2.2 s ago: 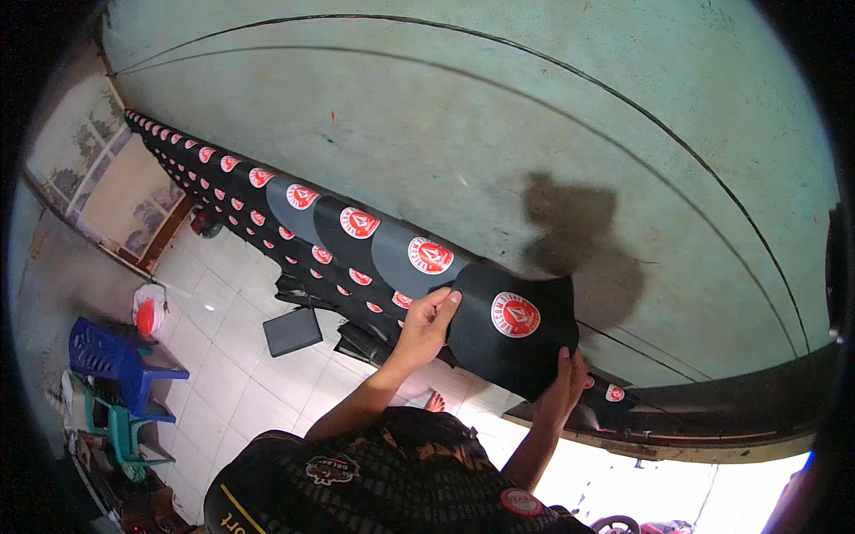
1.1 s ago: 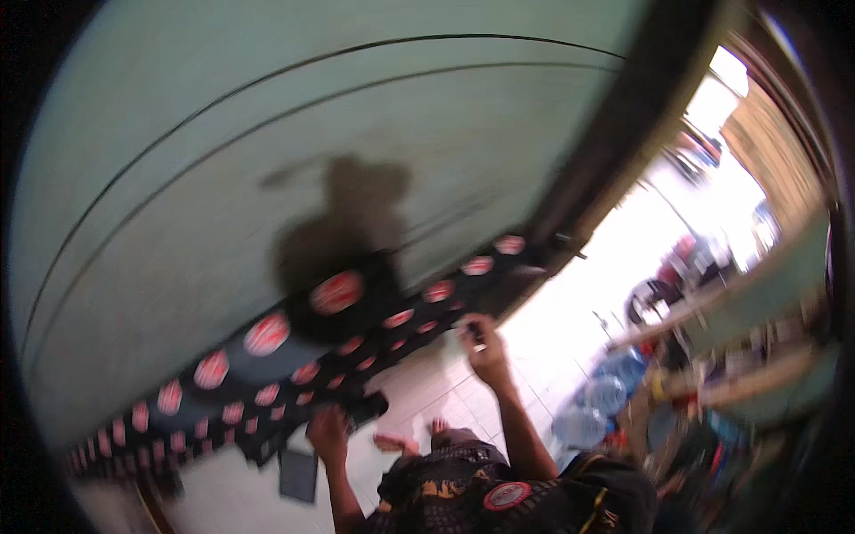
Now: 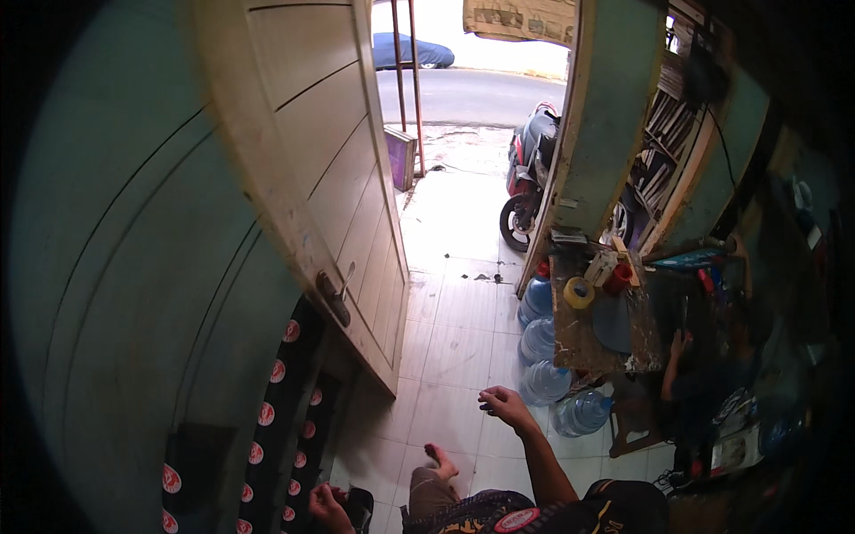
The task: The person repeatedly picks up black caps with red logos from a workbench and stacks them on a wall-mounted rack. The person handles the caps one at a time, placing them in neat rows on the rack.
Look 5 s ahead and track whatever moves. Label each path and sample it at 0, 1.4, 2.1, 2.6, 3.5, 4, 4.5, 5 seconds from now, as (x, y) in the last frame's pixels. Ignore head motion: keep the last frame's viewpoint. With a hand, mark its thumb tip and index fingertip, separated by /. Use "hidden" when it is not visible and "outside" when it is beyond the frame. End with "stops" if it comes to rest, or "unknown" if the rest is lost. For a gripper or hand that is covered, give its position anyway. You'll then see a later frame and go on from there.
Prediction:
dark grey cap panel with red logo: hidden hidden hidden hidden (648, 324) (610, 338) (612, 346) (479, 409)
left hand: (323, 484)/(328, 485) (475, 347)/(475, 352) (515, 394)/(512, 397) (529, 392)/(527, 397) (503, 404)/(502, 410) (487, 431)/(486, 436) (485, 449)/(485, 453) (410, 465)/(430, 454)
right hand: (484, 396)/(482, 397) (562, 460)/(560, 458) (593, 411)/(590, 416) (595, 415)/(591, 421) (593, 397)/(589, 398) (607, 356)/(602, 367) (614, 362)/(612, 365) (524, 373)/(525, 370)

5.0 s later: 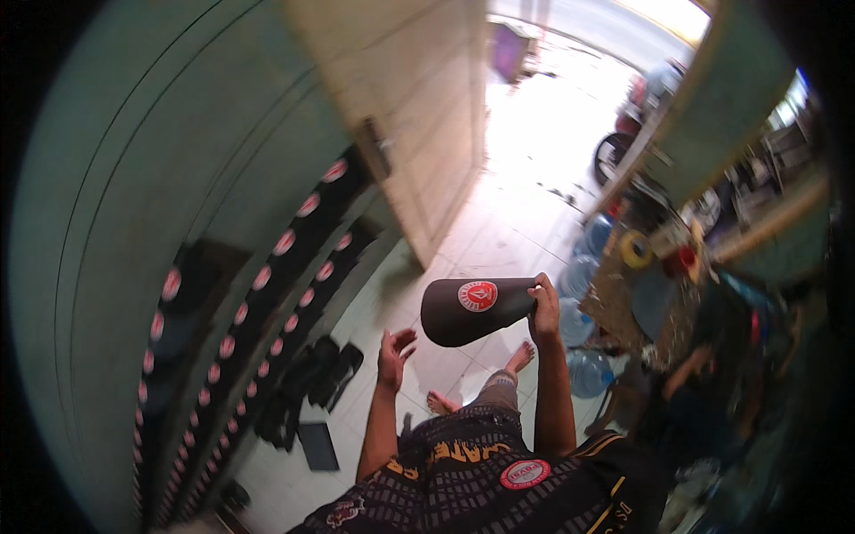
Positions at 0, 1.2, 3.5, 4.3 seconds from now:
dark grey cap panel with red logo: (474, 307) (208, 237) hidden hidden
left hand: (385, 333)/(410, 331) (178, 274)/(191, 279) (397, 346)/(397, 356) (543, 329)/(539, 337)
right hand: (532, 291)/(534, 288) (240, 192)/(246, 183) (502, 411)/(500, 412) (556, 395)/(551, 395)

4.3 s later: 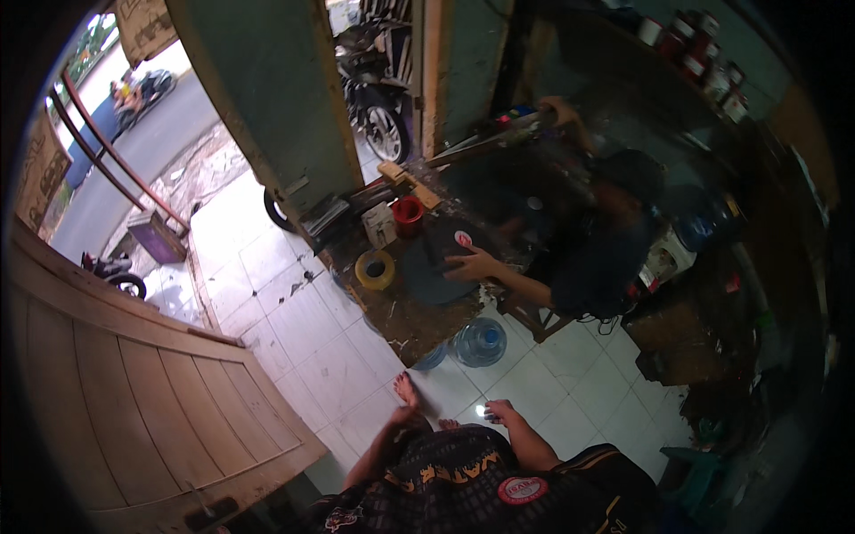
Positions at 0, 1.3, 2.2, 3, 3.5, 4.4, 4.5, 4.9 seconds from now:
dark grey cap panel with red logo: (457, 242) (438, 276) outside hidden outside outside stops
left hand: (415, 404)/(422, 408) (388, 488)/(393, 486) outside/(347, 519) unknown
right hand: (485, 403)/(485, 405) (433, 297)/(435, 303) (419, 517)/(406, 507) unknown

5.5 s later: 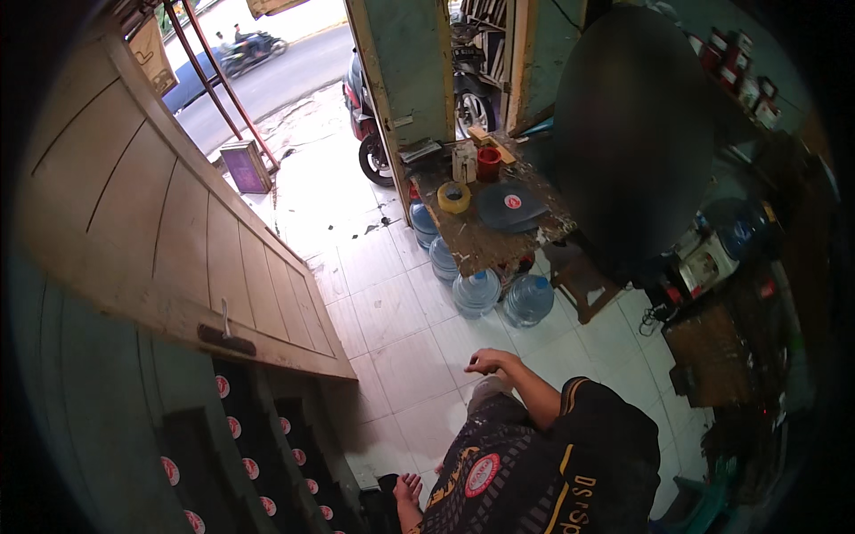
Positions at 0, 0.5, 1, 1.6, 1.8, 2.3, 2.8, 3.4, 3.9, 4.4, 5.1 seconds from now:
blue-black cap panel with red logo: (513, 204) (516, 195) (517, 195) (520, 202) (528, 207) (483, 209) (325, 465) (165, 431) (166, 410) (184, 408) (166, 411)
left hand: (399, 475)/(407, 474) (465, 422)/(469, 423) (452, 372)/(455, 376) (468, 401)/(471, 405) (462, 412)/(464, 417) (430, 395)/(437, 390) (334, 490)/(335, 470) (185, 476)/(192, 472) (194, 448)/(194, 443) (261, 465)/(263, 459) (363, 464)/(360, 466)
right hand: (464, 371)/(474, 371) (512, 222)/(512, 229) (508, 221)/(515, 228) (518, 235)/(536, 240) (523, 236)/(531, 241) (488, 250)/(486, 246) (353, 410)/(349, 404) (164, 362)/(157, 362) (169, 362)/(170, 349) (164, 368)/(167, 355) (457, 399)/(466, 385)

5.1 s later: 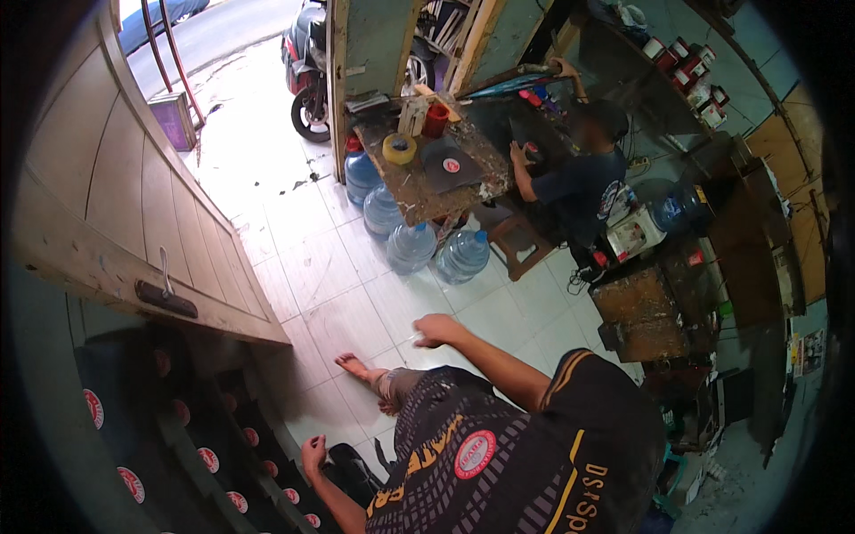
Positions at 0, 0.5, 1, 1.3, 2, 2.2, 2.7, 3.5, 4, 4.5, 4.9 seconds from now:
black cap panel with red logo: (450, 167) (450, 167) (450, 167) (444, 176) (399, 174) (361, 220) (282, 426) (52, 367) (68, 336) (70, 338) (79, 342)
left hand: (322, 435)/(318, 438) (390, 424)/(396, 425) (372, 377)/(376, 381) (387, 375)/(391, 382) (343, 225)/(373, 212) (323, 254)/(328, 245) (270, 467)/(267, 450) (69, 413)/(71, 419) (84, 388)/(77, 391) stops
right hand: (417, 346)/(422, 332) (453, 312)/(456, 310) (448, 203)/(449, 212) (442, 203)/(444, 209) (433, 190)/(429, 189) (405, 209)/(405, 209) (254, 341)/(250, 352) (41, 297)/(39, 287) (58, 267)/(56, 252) (57, 280)/(55, 268) (65, 282)/(64, 276)

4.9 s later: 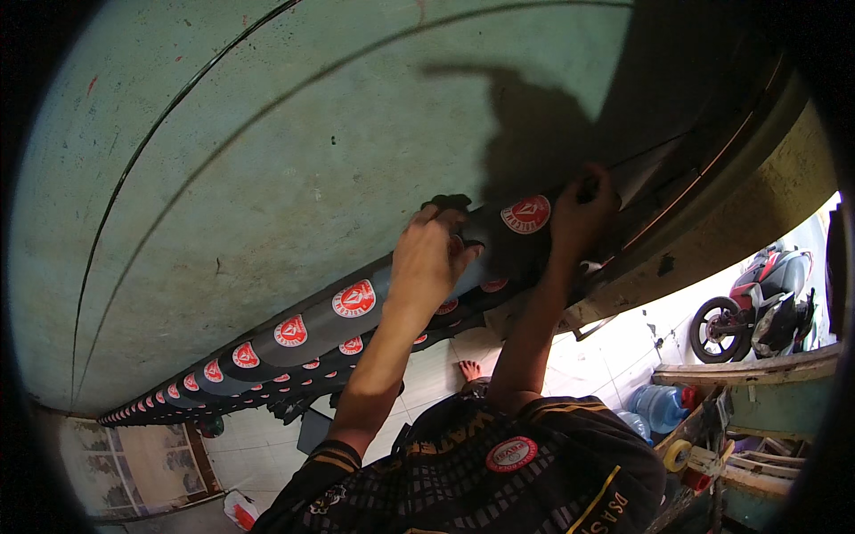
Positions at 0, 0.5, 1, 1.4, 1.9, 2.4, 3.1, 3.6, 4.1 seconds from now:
black cap panel with red logo: hidden hidden (657, 509) (657, 509) (657, 509) (664, 507) outside outside outside
left hand: (472, 248)/(461, 219) (404, 396)/(387, 378) (444, 459)/(439, 451) (425, 460)/(421, 459) (549, 480)/(544, 478) (493, 485)/(491, 489) (666, 485)/(671, 490) (657, 501)/(659, 509) (658, 513)/(658, 510)
right hand: (584, 181)/(588, 172) (488, 277)/(499, 269) (502, 481)/(508, 476) (548, 503)/(544, 504) (632, 498)/(626, 497) (648, 501)/(644, 501) (673, 513)/(669, 517) (665, 527)/(662, 525) (664, 530)/(658, 527)

